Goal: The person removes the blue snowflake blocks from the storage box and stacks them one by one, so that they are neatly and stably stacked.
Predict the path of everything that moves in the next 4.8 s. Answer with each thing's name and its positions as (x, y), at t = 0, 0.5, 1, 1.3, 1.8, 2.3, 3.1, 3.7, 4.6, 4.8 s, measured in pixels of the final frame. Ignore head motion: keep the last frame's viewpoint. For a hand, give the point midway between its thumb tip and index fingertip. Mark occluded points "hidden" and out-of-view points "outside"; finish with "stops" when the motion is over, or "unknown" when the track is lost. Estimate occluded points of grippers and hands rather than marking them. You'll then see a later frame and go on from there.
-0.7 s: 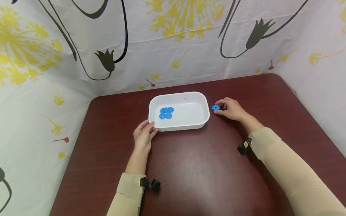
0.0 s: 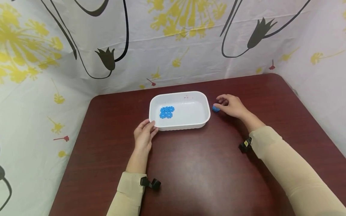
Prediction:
right hand: (218, 102) (213, 91) (201, 91) (193, 93) (183, 98) (178, 100) (176, 111) (178, 111) stops

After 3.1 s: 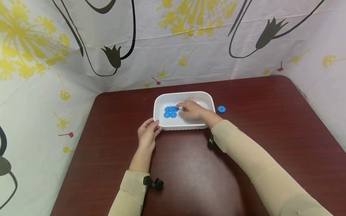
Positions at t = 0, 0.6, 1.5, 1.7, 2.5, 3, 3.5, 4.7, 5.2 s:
blue snowflake block: (176, 109) (180, 111) (182, 111) (181, 108) (191, 99) (202, 95) (212, 95) (224, 103) (222, 108)
right hand: (181, 110) (182, 111) (184, 112) (184, 110) (193, 100) (204, 97) (214, 96) (226, 104) (225, 108)

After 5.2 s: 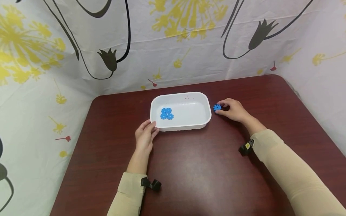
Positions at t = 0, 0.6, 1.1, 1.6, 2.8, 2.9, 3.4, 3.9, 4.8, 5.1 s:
blue snowflake block: (170, 116) (170, 116) (170, 116) (170, 116) (170, 116) (170, 116) (171, 117) (179, 115) stops
right hand: (220, 108) (220, 108) (216, 96) (202, 91) (174, 108) (173, 111) (175, 120) (182, 115) stops

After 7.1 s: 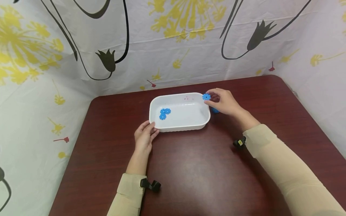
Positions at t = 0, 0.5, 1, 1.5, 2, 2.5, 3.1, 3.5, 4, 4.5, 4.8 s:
blue snowflake block: (207, 97) (213, 99) (217, 103) (217, 107) stops
right hand: (209, 98) (216, 100) (220, 104) (220, 108) (219, 109) (216, 98) (201, 94) (189, 97) (180, 101) (173, 104) (173, 108)

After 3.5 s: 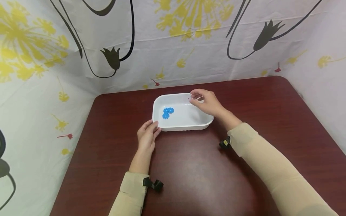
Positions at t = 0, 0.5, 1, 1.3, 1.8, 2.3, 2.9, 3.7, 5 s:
blue snowflake block: (171, 110) (171, 110) (171, 110) (171, 110) (171, 111) (182, 113) (183, 113) (182, 114) (183, 108)
right hand: (194, 97) (184, 101) (176, 104) (177, 108) (175, 115) (185, 111) (185, 114) (185, 115) (186, 109)

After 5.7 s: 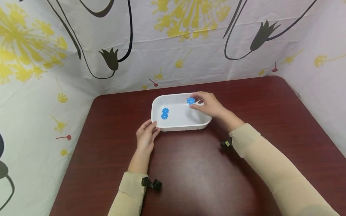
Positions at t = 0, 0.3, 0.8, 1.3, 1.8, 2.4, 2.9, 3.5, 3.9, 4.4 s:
blue snowflake block: (191, 101) (199, 97) (209, 96) (216, 97) (219, 102) (219, 108) stops
right hand: (194, 102) (201, 98) (211, 97) (219, 98) (222, 103) (222, 108) (222, 105) (206, 93) (192, 97) (180, 103)

